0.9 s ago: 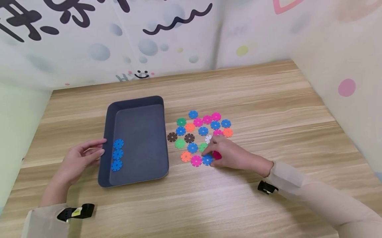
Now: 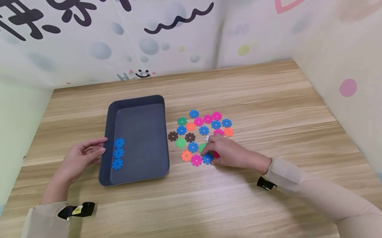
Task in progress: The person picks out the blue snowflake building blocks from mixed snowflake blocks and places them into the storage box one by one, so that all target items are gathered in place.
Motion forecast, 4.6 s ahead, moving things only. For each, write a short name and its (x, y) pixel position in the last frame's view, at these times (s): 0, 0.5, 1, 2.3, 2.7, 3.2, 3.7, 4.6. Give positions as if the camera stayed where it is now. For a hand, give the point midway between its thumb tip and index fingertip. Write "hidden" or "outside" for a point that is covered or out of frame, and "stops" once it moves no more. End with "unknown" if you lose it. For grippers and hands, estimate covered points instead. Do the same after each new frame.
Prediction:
blue snowflake block: (207, 159) (208, 159) (208, 158) (206, 158) (193, 150) (168, 140) (145, 132) (124, 124)
right hand: (206, 161) (206, 161) (207, 161) (202, 157) (190, 149) (165, 138) (141, 128) (123, 119)

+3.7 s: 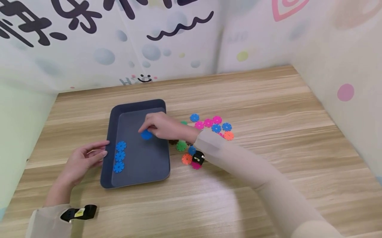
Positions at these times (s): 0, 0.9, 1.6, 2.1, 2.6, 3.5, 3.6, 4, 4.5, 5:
blue snowflake block: (147, 134) (126, 127) (126, 132) (124, 134) stops
right hand: (143, 131) (126, 122) (127, 127) (124, 128) (123, 129) (125, 114) (130, 113) (153, 117) (182, 127) (193, 145)

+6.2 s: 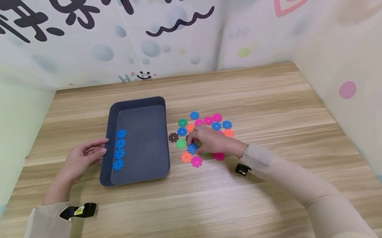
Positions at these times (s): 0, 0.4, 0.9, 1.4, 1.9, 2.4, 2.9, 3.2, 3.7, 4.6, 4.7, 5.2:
blue snowflake block: (193, 149) (193, 149) (191, 149) (191, 148) (188, 143) (172, 134) (148, 129) (136, 128) (122, 122) (126, 123) (126, 123) (122, 125)
right hand: (192, 151) (191, 152) (190, 152) (190, 148) (187, 143) (169, 132) (147, 126) (135, 123) (121, 118) (127, 119) (126, 120) (121, 122)

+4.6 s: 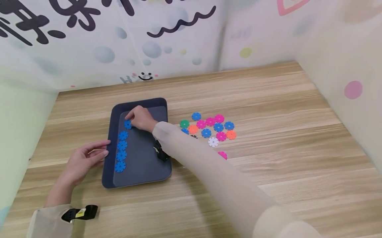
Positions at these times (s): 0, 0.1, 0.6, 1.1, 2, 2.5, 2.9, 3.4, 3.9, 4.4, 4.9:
right hand: (128, 121) (128, 121) (123, 124) (124, 122) (131, 109) (168, 103) (194, 110) (196, 115) (195, 116) (196, 116) (197, 111)

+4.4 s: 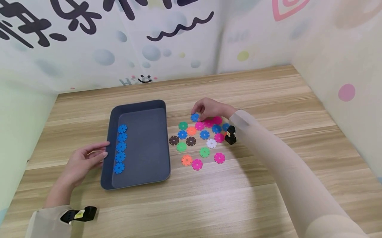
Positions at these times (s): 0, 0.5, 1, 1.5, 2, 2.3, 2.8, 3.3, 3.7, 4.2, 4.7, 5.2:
blue snowflake block: (195, 117) (196, 113) (195, 112) (179, 116) (149, 136) (133, 145) (127, 159) (126, 162) (130, 167) stops
right hand: (195, 117) (196, 113) (194, 109) (178, 113) (146, 132) (130, 141) (124, 154) (122, 157) (128, 161) (129, 160) (127, 159) (136, 140)

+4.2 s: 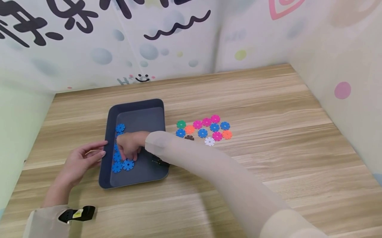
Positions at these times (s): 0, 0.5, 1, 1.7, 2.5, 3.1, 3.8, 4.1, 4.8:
right hand: (127, 159) (124, 158) (133, 139) (202, 121) (224, 125) (225, 126) (227, 125) (227, 124) (224, 121)

